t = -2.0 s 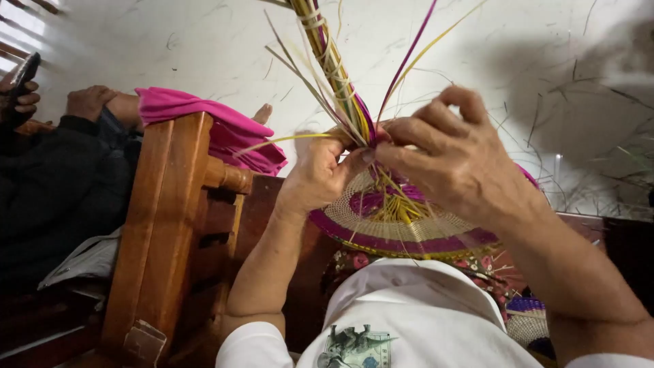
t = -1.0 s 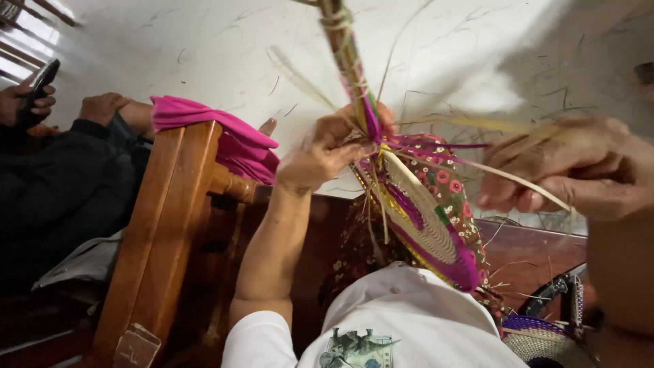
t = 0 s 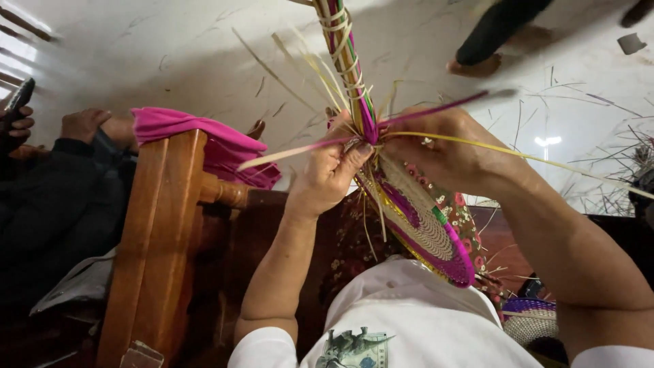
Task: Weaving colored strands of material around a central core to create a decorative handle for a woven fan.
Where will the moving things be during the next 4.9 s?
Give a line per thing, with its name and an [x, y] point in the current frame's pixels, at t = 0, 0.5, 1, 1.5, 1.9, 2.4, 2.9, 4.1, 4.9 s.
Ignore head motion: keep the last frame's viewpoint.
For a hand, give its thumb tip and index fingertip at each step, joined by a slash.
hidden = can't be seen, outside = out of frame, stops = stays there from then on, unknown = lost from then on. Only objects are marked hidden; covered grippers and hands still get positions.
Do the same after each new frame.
woven fan with colored strand handle: [399, 199] [394, 204] [388, 199] [392, 194] [386, 173] [385, 202] [384, 204] [401, 201] [401, 195]
left hand: [371, 148]/[383, 132] [367, 155]/[377, 134] [355, 150]/[361, 135] [370, 150]/[364, 127] [373, 143]/[374, 140] [374, 147]/[368, 154] [378, 147]/[385, 139] [379, 140]/[392, 129] [376, 132]/[367, 131]
right hand: [388, 147]/[375, 143] [391, 109]/[393, 115] [392, 124]/[393, 113] [372, 158]/[369, 149] [378, 214]/[373, 211] [397, 162]/[384, 154] [390, 164]/[385, 159] [433, 162]/[421, 157] [367, 118]/[364, 124]

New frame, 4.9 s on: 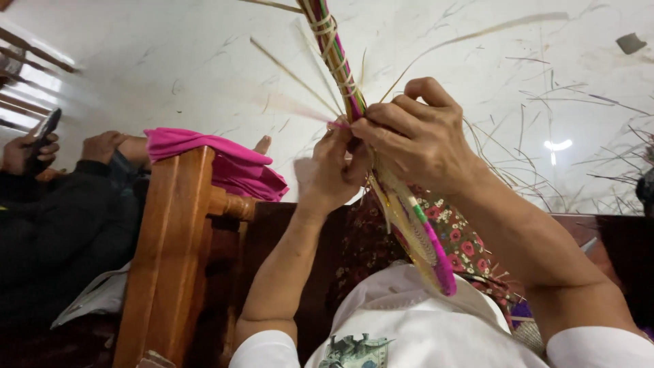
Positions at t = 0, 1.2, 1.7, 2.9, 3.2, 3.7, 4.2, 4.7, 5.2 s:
woven fan with colored strand handle: [396, 199] [343, 205] [344, 214] [341, 210] [344, 208] [336, 215] [339, 213] [340, 217] [327, 206]
left hand: [372, 140]/[363, 140] [321, 162]/[323, 131] [318, 178]/[329, 171] [325, 159]/[329, 163] [331, 158]/[331, 153] [325, 159]/[336, 143] [327, 162]/[334, 148] [333, 161]/[329, 159] [318, 158]/[330, 148]
right hand: [358, 127]/[356, 133] [330, 154]/[327, 149] [338, 168]/[342, 165] [322, 155]/[316, 136] [325, 156]/[325, 144] [346, 200]/[333, 192] [340, 196]/[342, 189] [328, 168]/[311, 177] [325, 158]/[313, 164]

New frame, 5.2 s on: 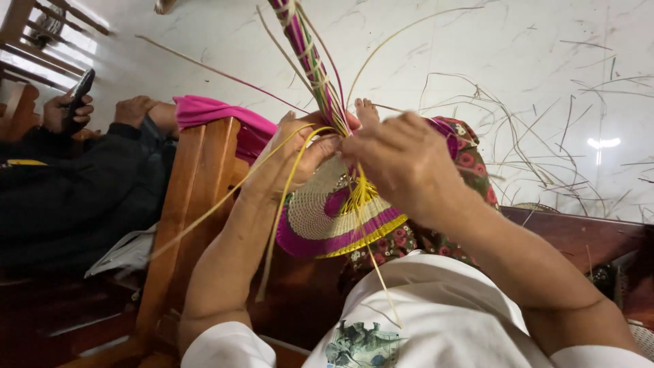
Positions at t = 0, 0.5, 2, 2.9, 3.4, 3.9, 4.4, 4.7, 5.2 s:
woven fan with colored strand handle: [354, 190] [358, 178] [354, 172] [354, 179] [366, 180] [361, 166] [360, 178] [371, 188] [389, 197]
left hand: [349, 138]/[362, 129] [344, 143]/[357, 129] [338, 140]/[350, 124] [347, 146]/[356, 126] [349, 150]/[358, 131] [344, 123]/[351, 116] [331, 129]/[349, 110] [351, 138]/[367, 119] [367, 139]/[384, 121]
right hand: [356, 139]/[343, 144] [398, 222]/[373, 204] [374, 127]/[366, 108] [371, 165]/[364, 155] [377, 152]/[369, 158] [404, 150]/[404, 114] [369, 226]/[368, 203] [381, 249]/[382, 220] [403, 152]/[401, 102]

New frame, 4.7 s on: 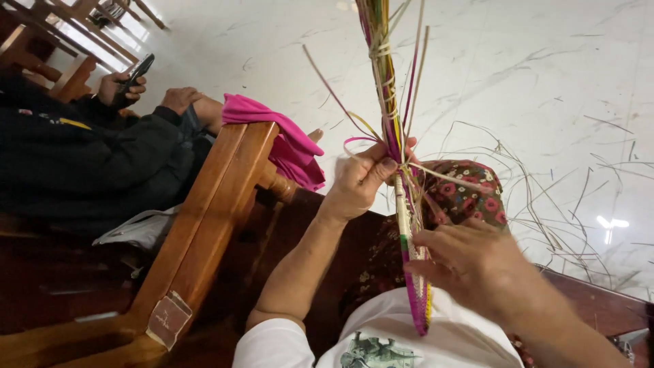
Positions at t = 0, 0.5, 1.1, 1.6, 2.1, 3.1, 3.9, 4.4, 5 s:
woven fan with colored strand handle: [407, 210] [420, 222] [434, 217] [439, 219] [433, 201] [438, 225] [451, 225] [425, 200] [423, 215]
left hand: [396, 161]/[412, 147] [410, 165]/[427, 152] [424, 172]/[437, 160] [413, 175]/[428, 166] [409, 176]/[424, 168] [424, 177]/[433, 177] [421, 187]/[439, 176] [397, 143]/[420, 129] [405, 164]/[420, 142]
right hand: [406, 269]/[413, 241] [444, 182]/[450, 138] [425, 139]/[435, 151] [442, 162]/[439, 148] [421, 233]/[418, 239] [437, 194]/[446, 183] [471, 195]/[446, 192] [492, 158]/[477, 130] [441, 172]/[437, 167]

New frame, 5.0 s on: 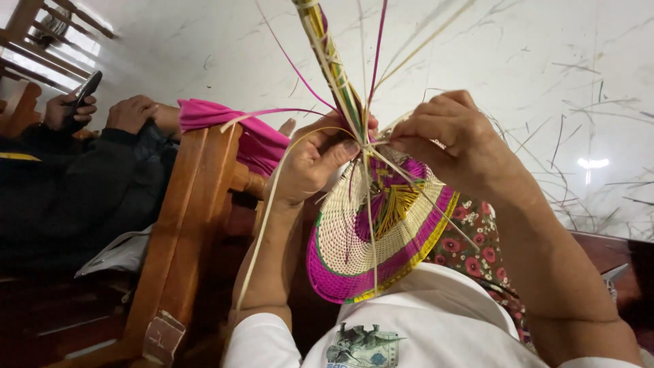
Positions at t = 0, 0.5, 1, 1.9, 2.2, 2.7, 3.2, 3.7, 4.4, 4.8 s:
woven fan with colored strand handle: [384, 194] [386, 203] [386, 207] [376, 199] [387, 209] [390, 209] [396, 199] [399, 193] [397, 189] [410, 197]
left hand: [358, 145]/[371, 120] [380, 148]/[378, 150] [376, 141]/[381, 137] [383, 147]/[328, 161] [384, 146]/[396, 135] [387, 148]/[391, 133] [378, 135]/[390, 131] [382, 138]/[390, 133] [390, 126]/[402, 116] [401, 138]/[411, 133]
right hand: [393, 148]/[390, 143] [393, 105]/[399, 97] [367, 101]/[382, 103] [370, 227]/[362, 211] [395, 182]/[405, 164] [377, 137]/[389, 132] [412, 143]/[410, 132] [387, 123]/[395, 115] [427, 207]/[404, 197] [413, 158]/[404, 151]

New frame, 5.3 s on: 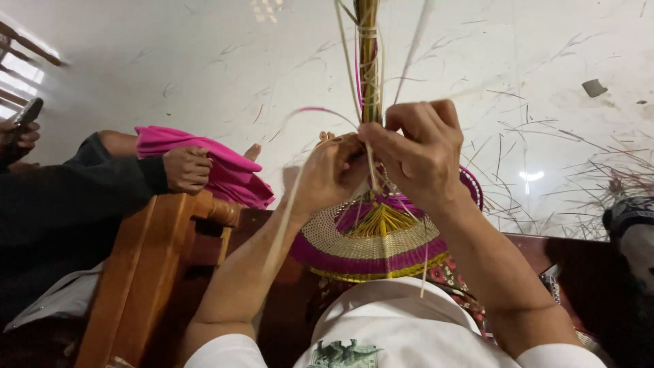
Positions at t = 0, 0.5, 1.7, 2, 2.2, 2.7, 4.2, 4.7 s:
woven fan with colored strand handle: [380, 210] [377, 207] [377, 213] [380, 212] [371, 215] [373, 215] [369, 213] [344, 199]
left hand: [373, 167]/[362, 168] [363, 165]/[353, 177] [372, 169]/[357, 173] [359, 167]/[351, 168] [358, 162]/[360, 172] [355, 163]/[344, 181] [344, 154]/[362, 146] [324, 134]/[338, 134]
right hand: [371, 132]/[365, 131] [364, 145]/[361, 140] [366, 145]/[361, 140] [366, 137]/[365, 122] [370, 184]/[369, 183] [379, 181]/[367, 161] [372, 190]/[381, 180] [439, 146]/[429, 159]

